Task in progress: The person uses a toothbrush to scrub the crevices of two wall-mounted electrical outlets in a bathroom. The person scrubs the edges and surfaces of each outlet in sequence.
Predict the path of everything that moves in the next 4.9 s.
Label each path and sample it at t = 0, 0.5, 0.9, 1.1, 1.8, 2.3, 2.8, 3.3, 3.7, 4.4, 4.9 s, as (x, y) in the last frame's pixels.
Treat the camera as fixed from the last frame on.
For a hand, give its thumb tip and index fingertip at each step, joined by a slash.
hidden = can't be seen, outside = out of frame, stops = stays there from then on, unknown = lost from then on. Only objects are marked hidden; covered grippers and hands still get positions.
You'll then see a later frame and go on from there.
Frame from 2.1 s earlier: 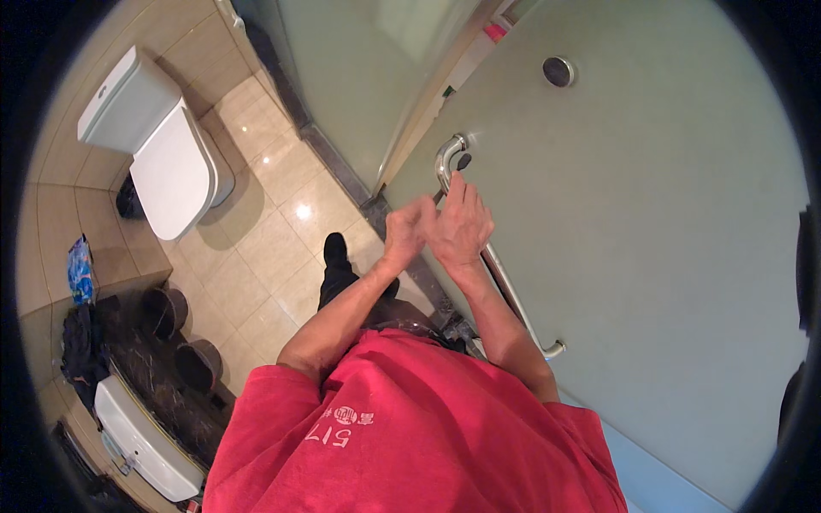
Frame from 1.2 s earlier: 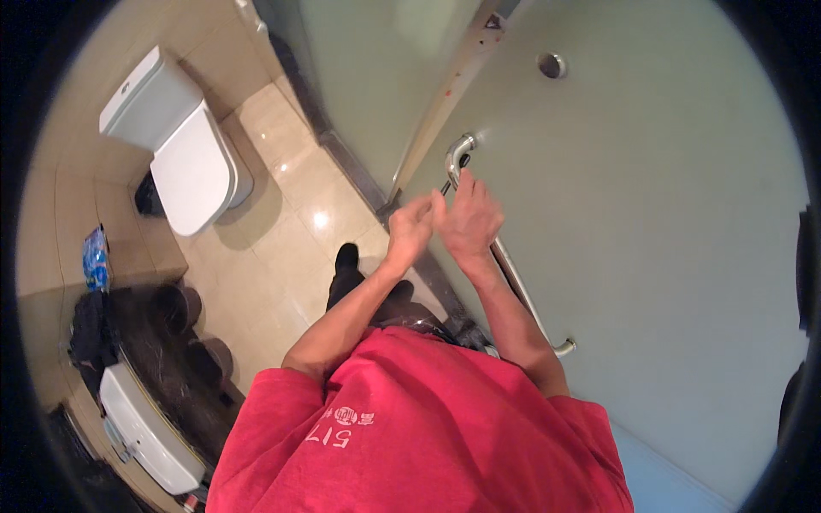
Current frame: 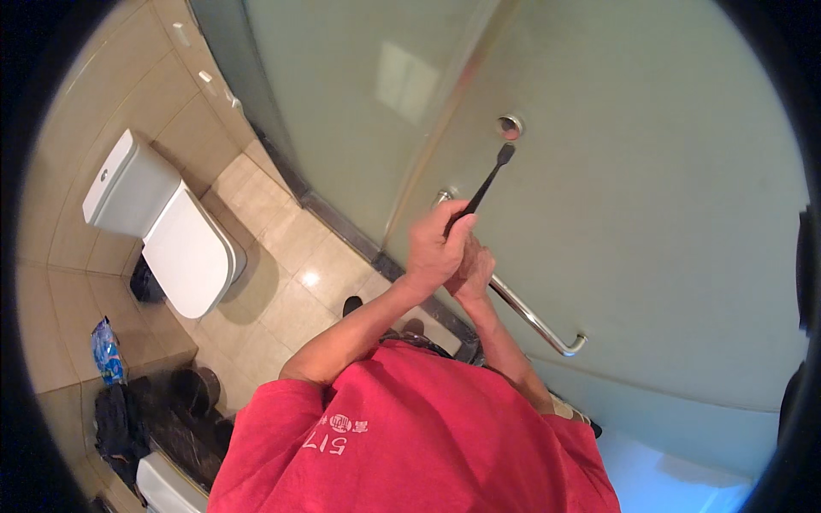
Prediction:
black toothbrush: (478, 196) (498, 187) (498, 189) (498, 175) (507, 173) (509, 176) (512, 183) (499, 181) (484, 170) (463, 169) (462, 164)
left hand: (470, 217)/(467, 205) (497, 210)/(489, 209) (500, 210)/(494, 210) (497, 197)/(493, 196) (512, 193)/(507, 198) (520, 198)/(516, 205) (521, 202)/(521, 208) (502, 204)/(505, 202) (481, 192)/(487, 187) (459, 189)/(464, 183) (455, 187)/(457, 182)

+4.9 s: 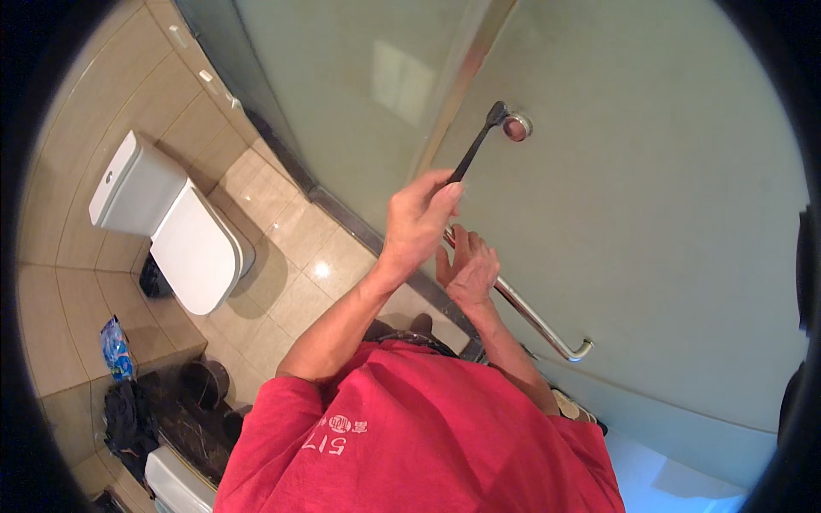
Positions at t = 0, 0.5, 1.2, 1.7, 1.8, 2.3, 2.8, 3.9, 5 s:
black toothbrush: (464, 164) (466, 161) (462, 166) (466, 166) (465, 166) (470, 168) (479, 176) (512, 197) (522, 203)
left hand: (457, 189)/(460, 183) (458, 187)/(459, 177) (455, 188)/(459, 178) (459, 188)/(464, 180) (458, 188)/(463, 180) (463, 192)/(470, 185) (476, 196)/(486, 191) (504, 218)/(525, 220) (514, 229)/(528, 231)

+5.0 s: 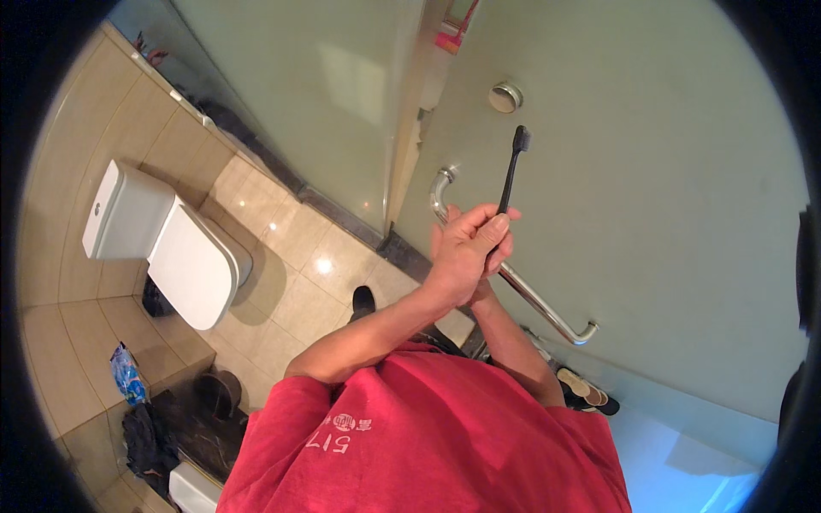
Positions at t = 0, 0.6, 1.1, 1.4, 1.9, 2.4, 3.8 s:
black toothbrush: (508, 189) (496, 192) (472, 200) (479, 179) (515, 193) (441, 201) (229, 161)
frosted glass door with chrome handle: hidden hidden (567, 214) (587, 219) (581, 211) (562, 220) (406, 148)
left hand: (502, 218)/(517, 217) (490, 214)/(502, 216) (463, 222)/(473, 218) (474, 203)/(487, 202) (506, 221)/(519, 213) (437, 230)/(450, 221) (235, 197)/(246, 191)

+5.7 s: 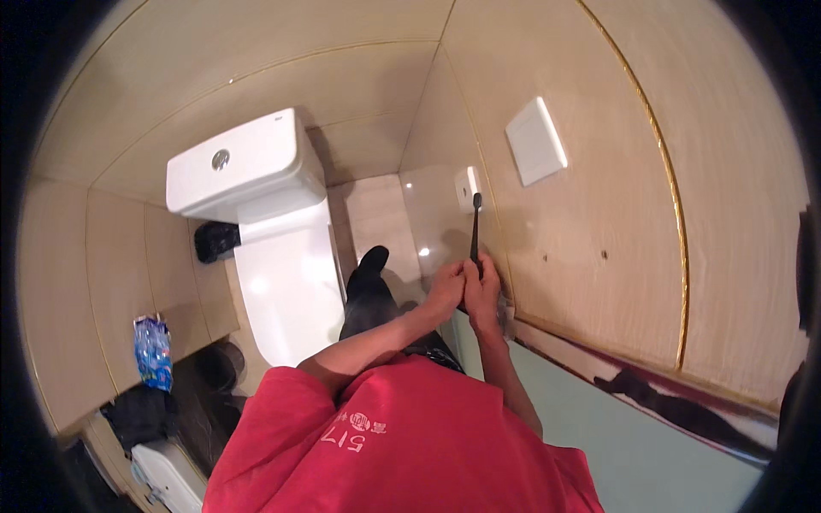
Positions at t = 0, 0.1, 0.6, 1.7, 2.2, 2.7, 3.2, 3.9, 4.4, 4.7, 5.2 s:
black toothbrush: (475, 239) (473, 230) (472, 231) (467, 228) (474, 219) (481, 232) (476, 233) (477, 222) (469, 215) (468, 212) (470, 203)
left hand: (470, 267)/(479, 275) (470, 261)/(477, 268) (463, 252)/(472, 258) (458, 255)/(466, 252) (458, 246)/(462, 257) (453, 264)/(461, 270) (456, 241)/(456, 247) (475, 233)/(473, 245) (468, 229)/(470, 238) (467, 221)/(466, 233) (470, 211)/(471, 225)
right hand: (469, 263)/(471, 254) (468, 255)/(470, 249) (464, 249)/(458, 249) (460, 243)/(455, 241) (461, 233)/(455, 239) (468, 245)/(457, 253) (465, 248)/(459, 249) (466, 244)/(462, 243) (460, 242)/(455, 244) (459, 234)/(454, 236) (464, 225)/(456, 231)

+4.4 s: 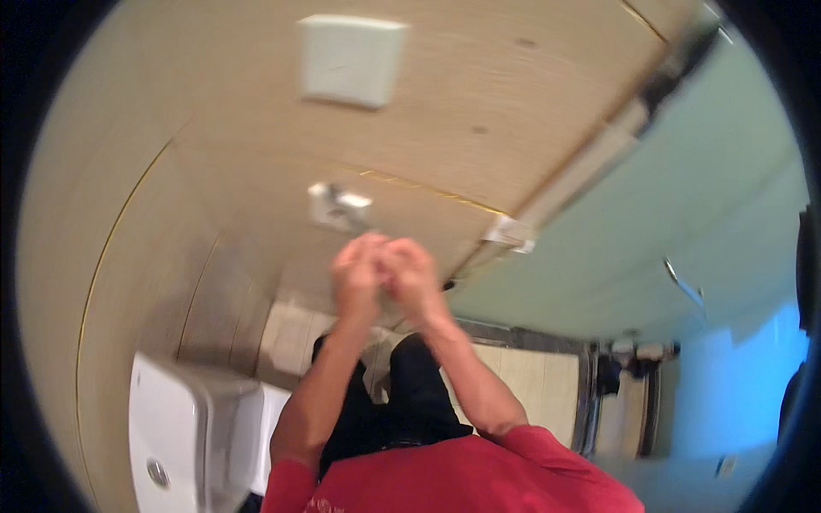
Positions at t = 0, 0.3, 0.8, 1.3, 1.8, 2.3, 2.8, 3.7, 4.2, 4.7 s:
black toothbrush: (362, 227) (357, 227) (348, 218) (371, 244) (368, 243) (367, 249) (363, 260) (366, 266) (381, 251) (385, 256)
left hand: (375, 238)/(386, 242) (366, 233)/(379, 243) (358, 224)/(373, 233) (376, 251)/(386, 258) (375, 254)/(373, 262) (369, 260)/(363, 265) (365, 269)/(359, 271) (366, 280)/(366, 288) (388, 260)/(404, 267) (399, 267)/(409, 277)
right hand: (388, 252)/(386, 259) (377, 250)/(375, 257) (369, 240)/(371, 253) (391, 266)/(388, 273) (376, 272)/(378, 269) (367, 277)/(368, 273) (360, 285)/(360, 282) (364, 296)/(363, 293) (408, 275)/(401, 274) (405, 276)/(403, 272)

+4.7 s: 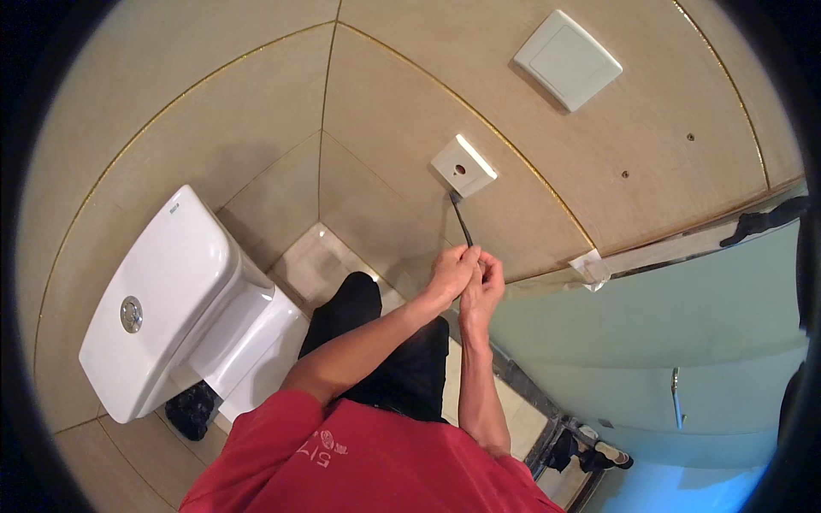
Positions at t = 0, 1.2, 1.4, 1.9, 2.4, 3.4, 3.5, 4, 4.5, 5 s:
black toothbrush: (466, 231) (442, 201) (447, 219) (444, 211) (438, 199) (423, 177) (423, 189) stops
left hand: (472, 247)/(474, 261) (452, 221)/(456, 235) (454, 235)/(456, 251) (451, 226)/(453, 242) (446, 218)/(446, 234) (420, 202)/(411, 207) (417, 211)/(411, 214) stops
right hand: (474, 257)/(473, 253) (452, 232)/(453, 226) (454, 244)/(456, 241) (452, 236)/(453, 233) (449, 231)/(447, 228) (428, 204)/(419, 205) (424, 206)/(416, 209) (413, 202)/(411, 205) stops

